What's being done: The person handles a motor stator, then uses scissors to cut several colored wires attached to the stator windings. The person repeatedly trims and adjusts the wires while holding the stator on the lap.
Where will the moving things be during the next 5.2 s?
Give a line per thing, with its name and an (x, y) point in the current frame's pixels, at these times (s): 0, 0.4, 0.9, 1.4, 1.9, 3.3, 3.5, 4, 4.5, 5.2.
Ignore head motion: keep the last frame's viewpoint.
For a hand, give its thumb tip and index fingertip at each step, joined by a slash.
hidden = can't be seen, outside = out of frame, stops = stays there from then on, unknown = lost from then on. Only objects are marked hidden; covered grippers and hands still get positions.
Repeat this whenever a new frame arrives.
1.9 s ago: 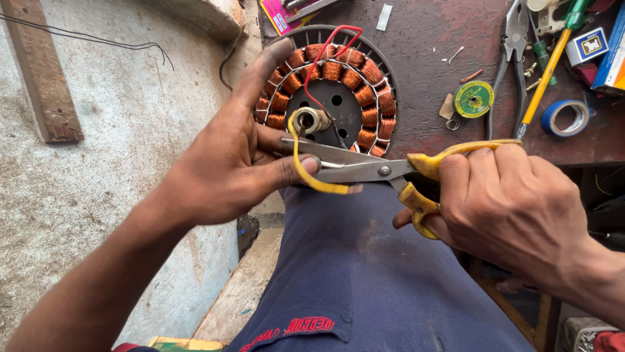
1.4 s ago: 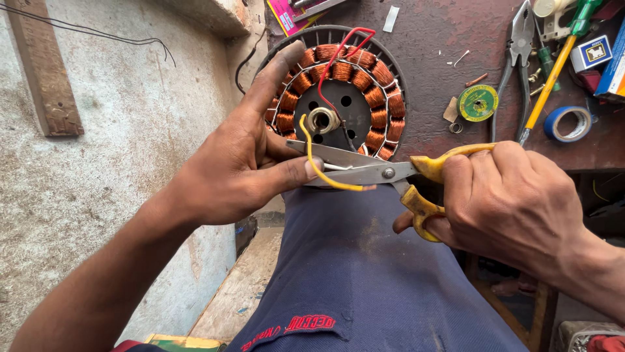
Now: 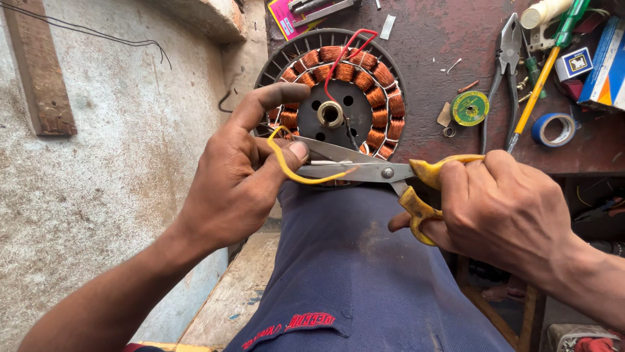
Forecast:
yellow-handled scissors: (393, 173) (395, 169) (399, 174) (415, 167) (409, 159) (400, 160) (399, 160) (399, 161) (402, 161) (396, 165)
left hand: (300, 149)/(301, 93) (300, 151)/(292, 81) (302, 145)/(296, 123) (305, 128)/(305, 120) (333, 164)/(323, 107) (344, 168)/(324, 100) (346, 164)/(324, 98) (346, 170)/(326, 95) (325, 175)/(322, 95) (334, 186)/(335, 100)
right hand: (402, 217)/(466, 189) (406, 206)/(469, 179) (400, 216)/(467, 192) (426, 207)/(495, 174) (423, 185)/(489, 152) (409, 198)/(487, 162) (408, 199)/(483, 164) (409, 200)/(477, 160) (411, 198)/(471, 164) (410, 184)/(469, 155)

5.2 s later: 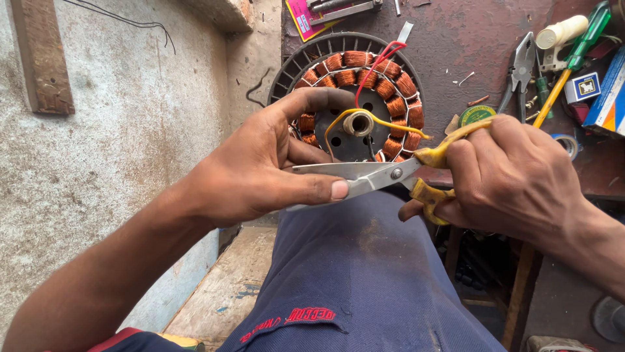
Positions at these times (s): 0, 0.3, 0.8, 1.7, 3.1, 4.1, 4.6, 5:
left hand: (344, 191)/(349, 103) (348, 192)/(349, 106) (353, 195)/(351, 103) (351, 195)/(356, 103) (349, 198)/(351, 104) (341, 190)/(335, 97) (342, 185)/(327, 104) (345, 187)/(327, 106)
right hand: (414, 193)/(475, 169) (421, 195)/(471, 157) (410, 200)/(478, 164) (410, 192)/(477, 167) (413, 178)/(478, 164) (417, 184)/(477, 145) (417, 183)/(476, 136) (414, 185)/(470, 148)

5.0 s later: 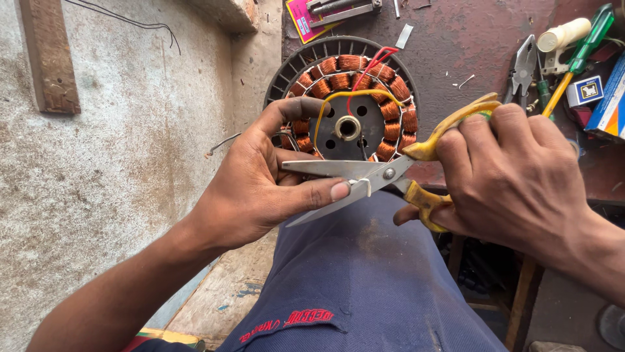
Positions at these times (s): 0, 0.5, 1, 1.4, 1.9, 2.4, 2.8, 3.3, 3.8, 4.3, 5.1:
yellow-handled scissors: (394, 171) (389, 169) (381, 168) (389, 170) (396, 163) (403, 168) (393, 171) (394, 173) (396, 174) (550, 161) (420, 100)
left hand: (340, 189)/(325, 109) (346, 190)/(325, 108) (337, 187)/(317, 102) (329, 182)/(316, 98) (303, 175)/(337, 109) (307, 128)/(346, 113) (325, 143)/(354, 113) (320, 147)/(359, 114) (323, 144)/(366, 109) (341, 192)/(334, 118) (352, 187)/(289, 126)
right hand: (412, 188)/(468, 151) (409, 173)/(472, 161) (407, 171)/(463, 162) (409, 182)/(465, 169) (397, 191)/(446, 155) (408, 183)/(460, 160) (398, 203)/(463, 161) (403, 188)/(472, 171) (410, 198)/(477, 181) (487, 203)/(540, 189) (417, 142)/(434, 127)

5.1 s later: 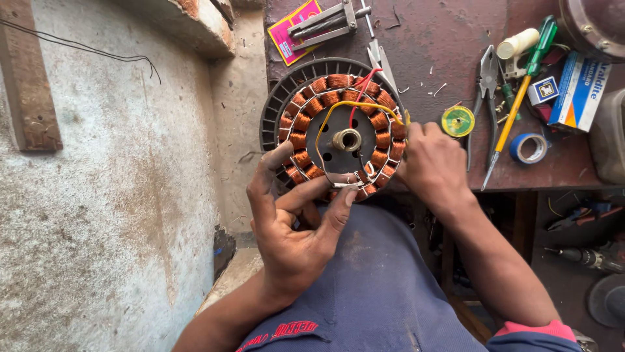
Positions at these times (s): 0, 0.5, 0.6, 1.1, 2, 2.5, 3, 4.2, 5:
yellow-handled scissors: (398, 110) (365, 57) stops
left hand: (347, 196)/(283, 143) (356, 202)/(298, 154) (358, 200)/(297, 153) (368, 196)/(307, 161) (368, 196)/(293, 150) (361, 201)/(304, 160) (363, 203)/(317, 156) (367, 205)/(287, 149) (352, 180)/(310, 177)
right hand: (400, 149)/(414, 134) (369, 197)/(365, 164) (371, 193)/(360, 163) (379, 197)/(369, 172) (375, 207)/(360, 179) (382, 190)/(373, 164) (372, 201)/(356, 175) (375, 202)/(373, 179) (406, 189)/(403, 182)

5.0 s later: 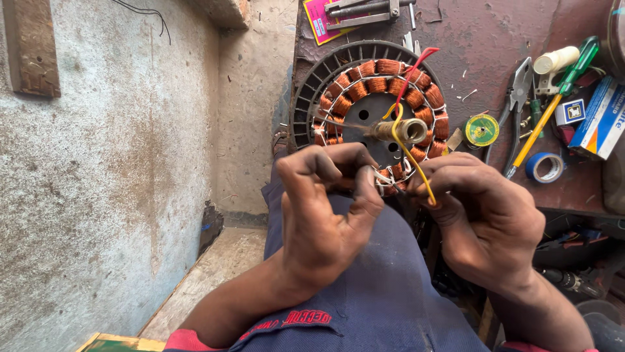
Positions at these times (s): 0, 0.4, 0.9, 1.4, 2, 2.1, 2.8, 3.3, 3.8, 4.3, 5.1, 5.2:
yellow-handled scissors: (411, 45) (411, 45) (411, 45) (411, 45) (411, 45) (411, 45) (411, 45) (428, 130) (432, 143) (467, 203) (423, 196) (415, 183)
left hand: (374, 175)/(335, 165) (249, 166)/(245, 148) (307, 157)/(293, 127) (316, 161)/(313, 141) (352, 213)/(354, 186) (350, 211)/(354, 194) (338, 198)/(331, 181) (345, 195)/(330, 172) (342, 207)/(321, 177) (341, 205)/(318, 166) (344, 209)/(300, 145) (344, 206)/(295, 133)
right hand: (426, 191)/(426, 184) (415, 211)/(422, 185) (388, 199)/(392, 187) (364, 198)/(367, 184) (362, 198)/(366, 183) (362, 198)/(368, 185) (400, 181)/(420, 177) (414, 159)/(427, 144) (431, 152)/(428, 141) (454, 234)/(491, 195) (452, 216)/(492, 164) (448, 207)/(488, 153)

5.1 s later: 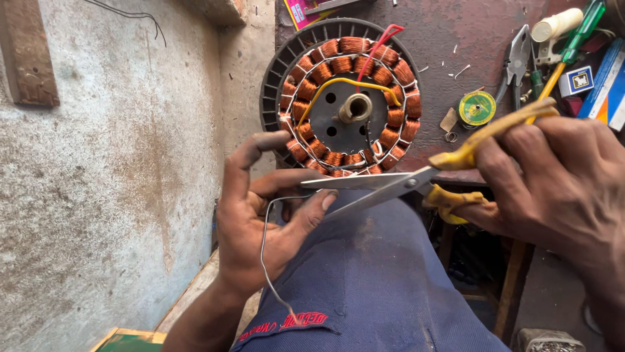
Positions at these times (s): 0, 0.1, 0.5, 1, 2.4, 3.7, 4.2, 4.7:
yellow-handled scissors: (415, 181) (405, 169) (397, 166) (397, 169) (395, 167) stops
left hand: (328, 198)/(279, 135) (327, 195)/(274, 123) (326, 190)/(270, 105) (325, 192)/(271, 99) (321, 194)/(267, 100) (323, 188)/(262, 91) (320, 191)/(256, 93) (324, 190)/(266, 98)
right hand: (450, 201)/(487, 143) (444, 192)/(482, 131) (431, 181)/(469, 133) (434, 178)/(478, 132) (425, 177)/(474, 132) (428, 166)/(486, 146) (429, 184)/(489, 147) (431, 164)/(489, 142)

